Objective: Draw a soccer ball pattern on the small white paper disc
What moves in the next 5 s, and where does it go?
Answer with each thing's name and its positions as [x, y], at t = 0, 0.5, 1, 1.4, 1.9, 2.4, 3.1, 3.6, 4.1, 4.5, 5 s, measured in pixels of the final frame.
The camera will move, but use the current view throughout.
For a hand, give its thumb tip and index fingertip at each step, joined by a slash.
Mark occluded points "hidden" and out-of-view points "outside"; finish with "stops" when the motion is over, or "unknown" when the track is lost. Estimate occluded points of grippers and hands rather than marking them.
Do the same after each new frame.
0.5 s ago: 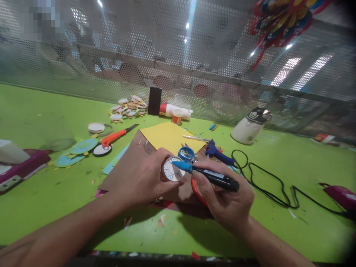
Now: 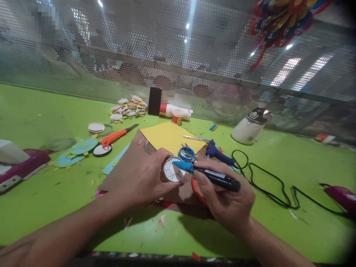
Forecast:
small white patterned paper disc: [174, 169] [173, 170] [173, 168] [173, 168] [173, 169] [173, 170] [171, 166] [165, 160] [170, 165] [172, 169] [173, 171]
black marker with blue tip: [208, 175] [207, 177] [217, 172] [211, 173] [209, 174] [208, 176] [225, 167] [221, 161] [213, 168] [211, 171] [210, 172]
left hand: [180, 179]/[174, 163] [180, 179]/[174, 165] [178, 178]/[173, 162] [179, 178]/[174, 162] [180, 178]/[174, 164] [180, 178]/[173, 165] [179, 176]/[174, 152] [177, 169]/[173, 155] [176, 176]/[175, 162] [179, 179]/[175, 158] [179, 182]/[178, 166]
right hand: [197, 175]/[196, 168] [195, 176]/[195, 170] [204, 173]/[206, 165] [199, 173]/[200, 166] [197, 173]/[199, 169] [193, 174]/[198, 173] [214, 168]/[215, 156] [213, 164]/[208, 152] [204, 172]/[200, 163] [199, 172]/[198, 163] [198, 173]/[196, 166]

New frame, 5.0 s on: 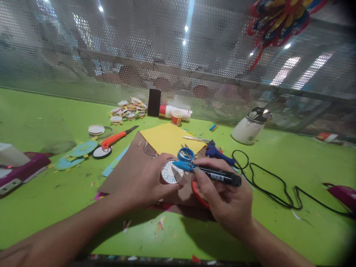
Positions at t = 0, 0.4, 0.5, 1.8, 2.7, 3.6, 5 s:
black marker with blue tip: [209, 173] [205, 172] [205, 172] [200, 179] [207, 175] [204, 177] [205, 169]
left hand: [178, 183]/[178, 167] [180, 184]/[178, 166] [180, 185]/[178, 166] [179, 184]/[176, 169] [181, 182]/[176, 166] [179, 181]/[175, 167] [178, 178]/[172, 162]
right hand: [197, 173]/[195, 167] [195, 174]/[192, 166] [194, 175]/[192, 166] [188, 179]/[190, 173] [195, 175]/[196, 169] [191, 176]/[193, 173] [197, 171]/[192, 165]

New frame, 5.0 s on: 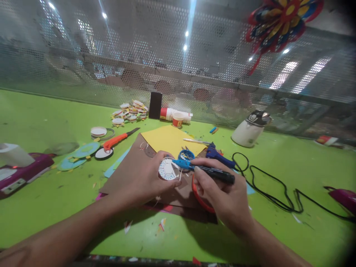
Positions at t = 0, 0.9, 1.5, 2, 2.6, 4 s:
black marker with blue tip: [205, 171] [202, 172] [199, 176] [193, 185] [209, 187] [206, 172]
right hand: [197, 172]/[192, 166] [194, 175]/[189, 166] [190, 179]/[186, 167] [185, 187]/[184, 175] [197, 185]/[197, 176] [197, 173]/[194, 166]

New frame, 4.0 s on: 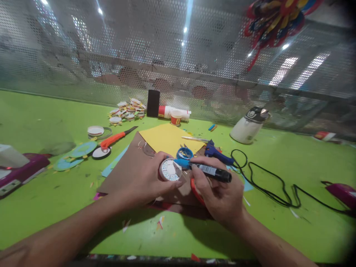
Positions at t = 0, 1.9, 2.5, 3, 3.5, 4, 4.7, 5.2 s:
black marker with blue tip: [204, 169] [210, 151] [198, 148] [198, 148] [214, 144] [212, 156] [205, 170] [204, 170]
right hand: [195, 171]/[192, 164] [204, 150]/[201, 146] [189, 148]/[191, 159] [188, 149]/[188, 155] [213, 137]/[207, 144] [207, 151]/[203, 152] [194, 170]/[192, 165] [194, 170]/[191, 165]

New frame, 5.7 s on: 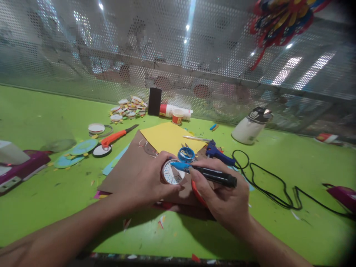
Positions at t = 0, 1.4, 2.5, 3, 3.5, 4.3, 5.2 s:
black marker with blue tip: [206, 173] [206, 171] [209, 168] [207, 168] [206, 169] [213, 167] [205, 171]
right hand: [193, 171]/[193, 170] [195, 169]/[194, 166] [198, 167]/[199, 166] [196, 167]/[197, 165] [194, 167]/[195, 167] [204, 161]/[203, 165] [195, 168]/[194, 168]

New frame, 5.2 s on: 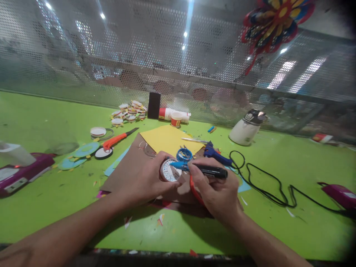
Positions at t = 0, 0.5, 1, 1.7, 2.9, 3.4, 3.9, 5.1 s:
black marker with blue tip: [200, 169] [202, 172] [209, 168] [204, 169] [203, 174] [203, 173] [199, 175] [209, 158]
right hand: [191, 166]/[190, 166] [189, 170]/[191, 170] [197, 167]/[201, 168] [193, 169]/[195, 169] [192, 172]/[193, 170] [191, 171]/[192, 169] [188, 173]/[187, 172] [198, 159]/[195, 146]

